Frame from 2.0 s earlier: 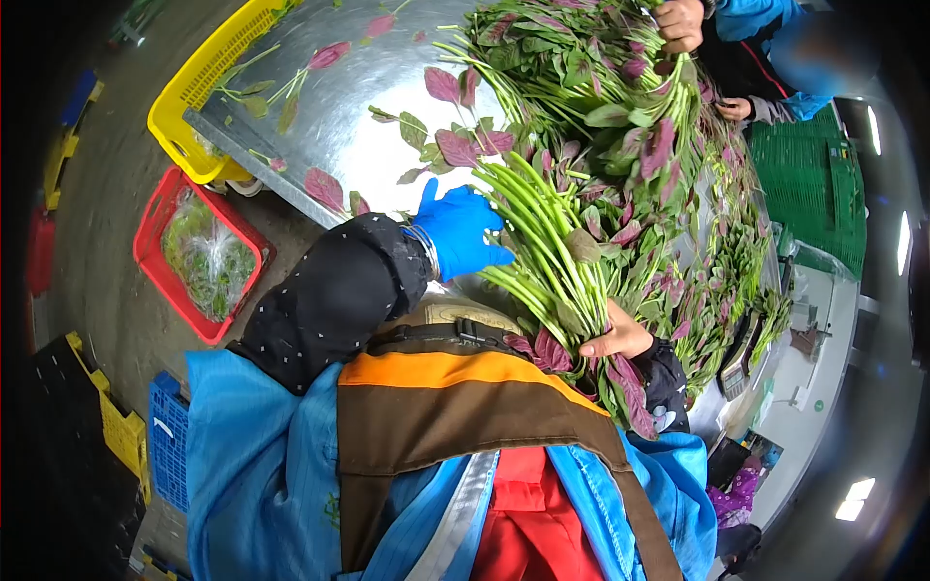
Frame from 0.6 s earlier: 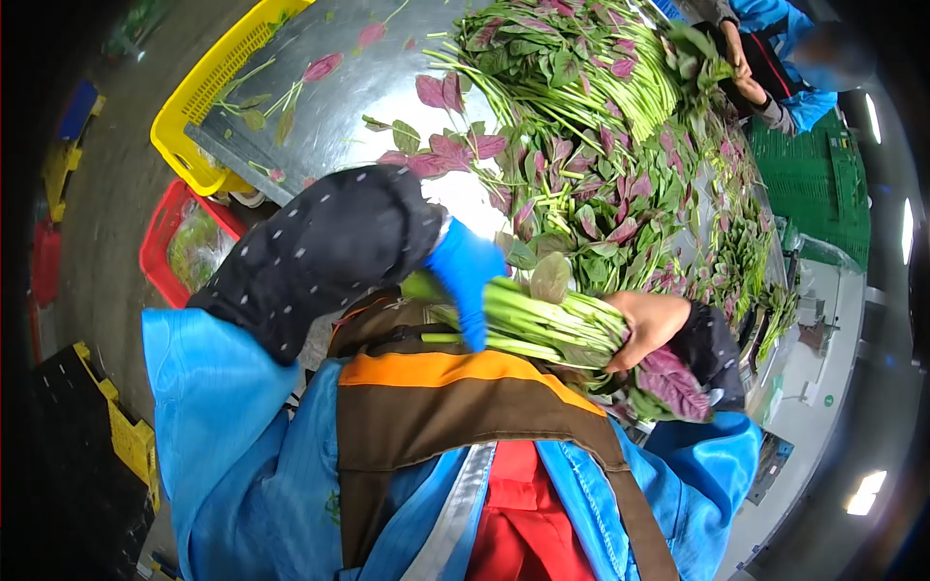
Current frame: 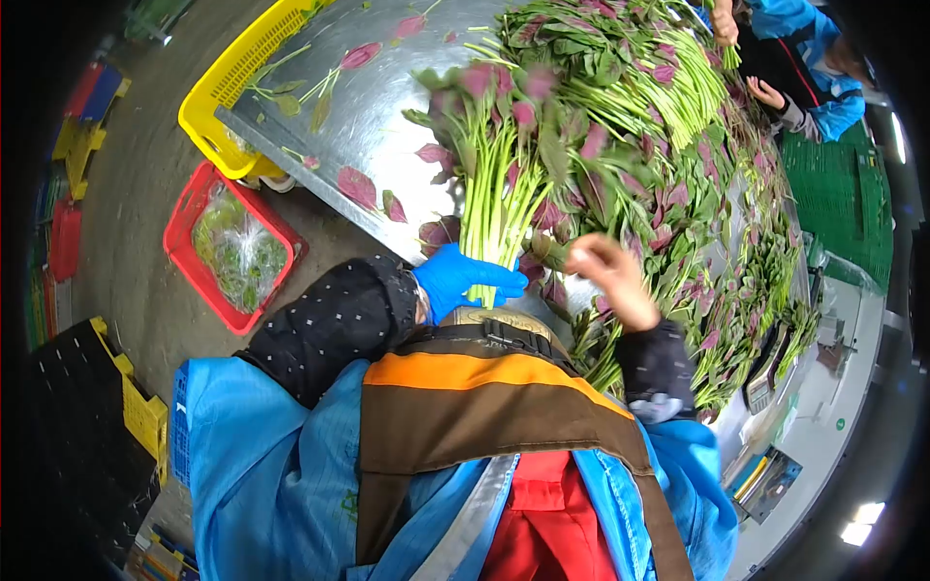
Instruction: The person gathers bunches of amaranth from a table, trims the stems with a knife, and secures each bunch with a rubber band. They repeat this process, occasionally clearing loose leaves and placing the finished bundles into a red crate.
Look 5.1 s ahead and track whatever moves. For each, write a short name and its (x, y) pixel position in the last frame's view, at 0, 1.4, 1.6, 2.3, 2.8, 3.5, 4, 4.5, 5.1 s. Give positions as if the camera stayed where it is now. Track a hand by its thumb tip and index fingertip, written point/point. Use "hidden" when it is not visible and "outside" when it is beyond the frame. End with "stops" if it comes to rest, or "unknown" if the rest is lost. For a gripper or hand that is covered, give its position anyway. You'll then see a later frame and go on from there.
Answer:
amaranth bunch: (497, 182) (500, 87) (520, 113) (536, 127) (538, 179) (519, 175) (519, 171) (524, 177) (531, 179)
left hand: (513, 276)/(518, 265) (403, 159)/(410, 164) (333, 113)/(363, 108) (463, 182)/(465, 161) (532, 254)/(535, 243) (529, 278)/(529, 261) (533, 280)/(529, 258) (534, 282)/(530, 260) (530, 281)/(529, 251)
right hand: (579, 253)/(577, 252) (638, 232)/(626, 237) (706, 234)/(694, 237) (611, 232)/(602, 230) (551, 233)/(537, 224) (554, 229)/(573, 205) (549, 208)/(549, 186) (588, 343)/(580, 332) (558, 247)/(565, 255)

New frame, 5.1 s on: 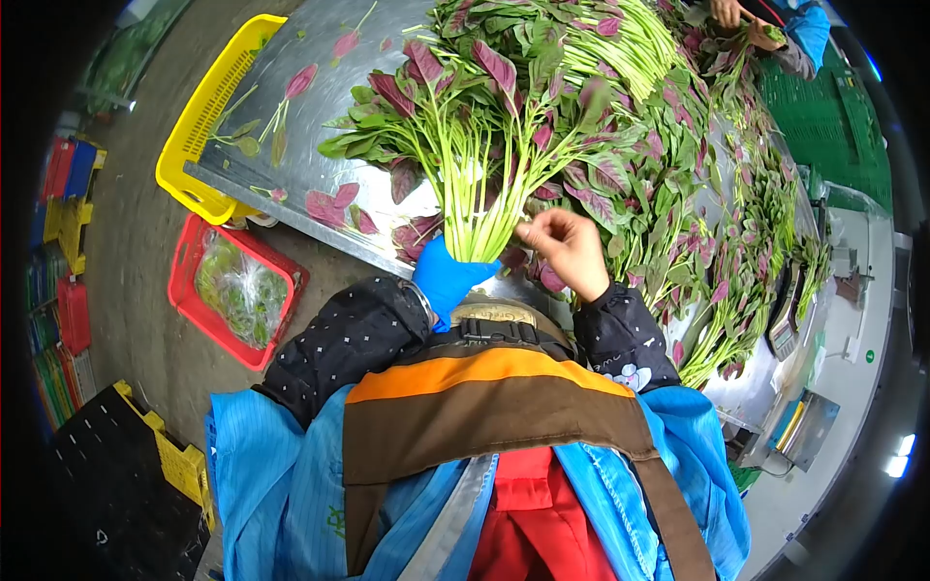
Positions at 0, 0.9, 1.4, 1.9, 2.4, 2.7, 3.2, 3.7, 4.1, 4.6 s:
amaranth bunch: (480, 163) (482, 166) (479, 166) (485, 168) (491, 166) (495, 158) (624, 168) (772, 371) (762, 367) (741, 372)
left hand: (500, 266)/(494, 236) (503, 270)/(498, 244) (499, 273)/(498, 253) (504, 274)/(503, 254) (505, 288)/(508, 263) (508, 295)/(510, 270) (539, 324)/(542, 311) (522, 294)/(521, 297) (557, 295)/(553, 299) (604, 302)/(599, 301)
right hand: (522, 226)/(533, 232) (520, 234)/(516, 221) (506, 242)/(498, 230) (564, 233)/(563, 232) (505, 213)/(486, 226) (506, 207)/(475, 208) (549, 282)/(541, 277) (743, 395)/(738, 397) (735, 375)/(732, 378) (706, 362)/(703, 355)

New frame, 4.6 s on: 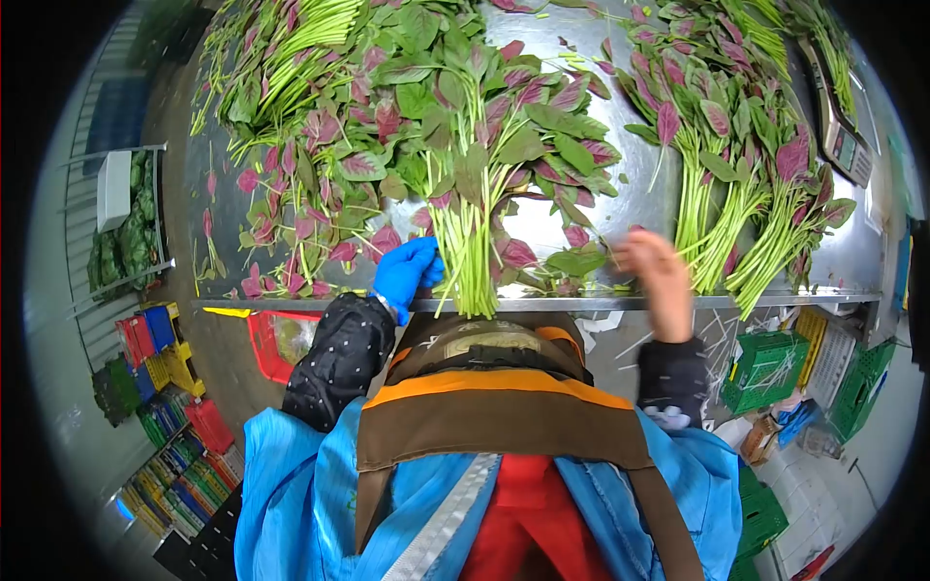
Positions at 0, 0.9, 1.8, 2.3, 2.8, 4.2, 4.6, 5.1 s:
amaranth bunch: (468, 196) (448, 204) (363, 170) (345, 295) (230, 173) (430, 261) (441, 299) (401, 312)
left hand: (430, 247)/(439, 245) (396, 248)/(407, 252) (346, 312)/(377, 293) (315, 282)/(318, 270) (141, 191)/(132, 154) (292, 180)/(300, 177) (290, 232)/(294, 204) (358, 305)/(357, 277)
right hand: (640, 251)/(637, 241) (411, 268)/(426, 262) (336, 324)/(346, 302) (324, 339)/(315, 339) (185, 336)/(101, 320) (426, 311)/(434, 281) (416, 333)/(431, 291) (370, 352)/(385, 302)

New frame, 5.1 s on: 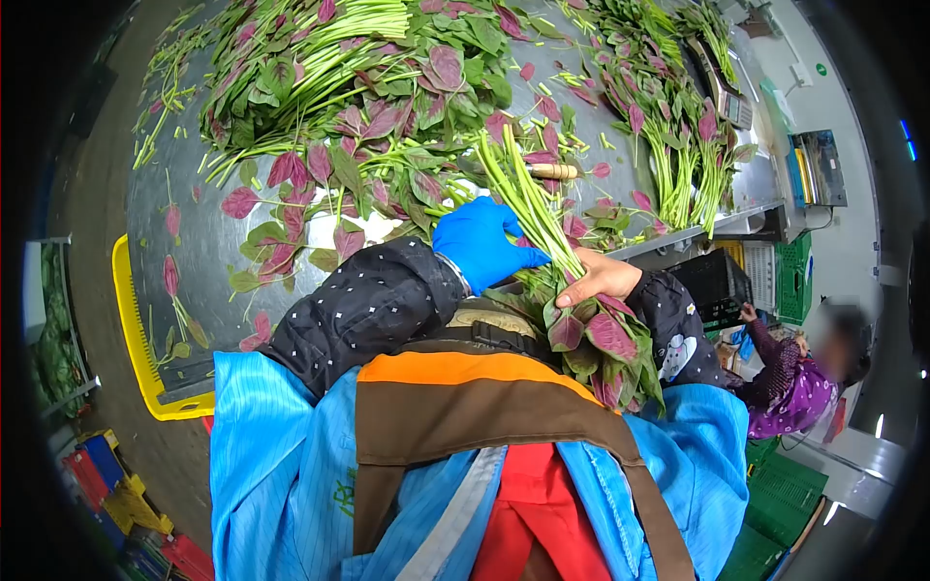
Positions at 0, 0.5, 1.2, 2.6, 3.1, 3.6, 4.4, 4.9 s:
amaranth bunch: (567, 261) (558, 277) (564, 272) (601, 266) (586, 134) (534, 178) (587, 141) (510, 170)
left hand: (538, 260)/(517, 240) (517, 195)/(530, 155) (537, 278)/(544, 262) (466, 336)/(492, 297) (537, 267)/(538, 257) (513, 282)/(510, 267) (494, 175)/(513, 188) (495, 270)/(498, 261)
right hand: (560, 303)/(533, 265) (559, 314)/(537, 289) (570, 314)/(547, 303) (631, 291)/(602, 278) (650, 160)/(655, 125) (523, 248)/(505, 240) (659, 197)/(652, 215) (496, 228)/(482, 221)

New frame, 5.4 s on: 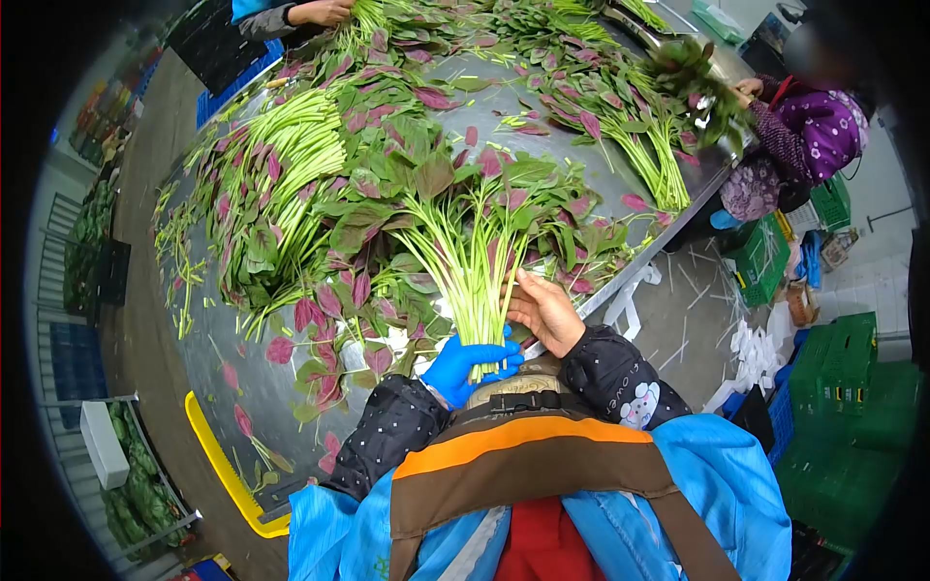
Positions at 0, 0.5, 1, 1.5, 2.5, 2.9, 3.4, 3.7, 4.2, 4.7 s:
left hand: (504, 350)/(508, 331) (499, 342)/(509, 331) (496, 340)/(508, 326) (487, 341)/(497, 328) (504, 347)/(498, 335) (505, 356)/(503, 343) (509, 357)/(500, 333) (504, 355)/(499, 331) (501, 350)/(501, 338) (506, 359)/(512, 340)
right hand: (519, 272)/(500, 277) (516, 268)/(508, 264) (515, 267)/(512, 267) (557, 333)/(554, 331) (461, 291)/(467, 279) (498, 384)/(498, 385) (458, 279)/(476, 273) (476, 288)/(480, 287) (555, 290)/(551, 287) (487, 312)/(477, 318)

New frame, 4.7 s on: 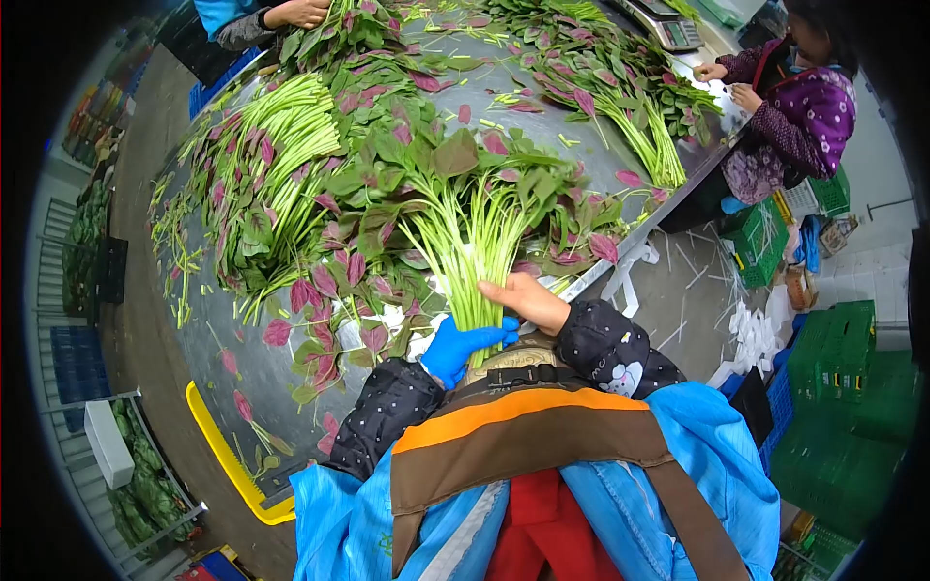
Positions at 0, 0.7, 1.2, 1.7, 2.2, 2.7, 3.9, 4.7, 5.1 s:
amaranth bunch: (468, 232) (493, 179) (468, 250) (534, 228) (620, 75) (627, 135) (636, 126) stops
left hand: (500, 333)/(507, 314) (486, 357)/(499, 313) (545, 293)/(543, 248) (590, 310)/(597, 284) (605, 260)/(609, 258) (601, 249)/(594, 246) (301, 318)/(313, 298) (242, 206)/(233, 196) (286, 163)/(271, 143)
right hand: (480, 286)/(471, 293) (502, 252)/(494, 251) (532, 341)/(524, 324) (581, 311)/(579, 302) (705, 129)/(696, 121) (675, 153)/(668, 135) (561, 254)/(564, 250) stops

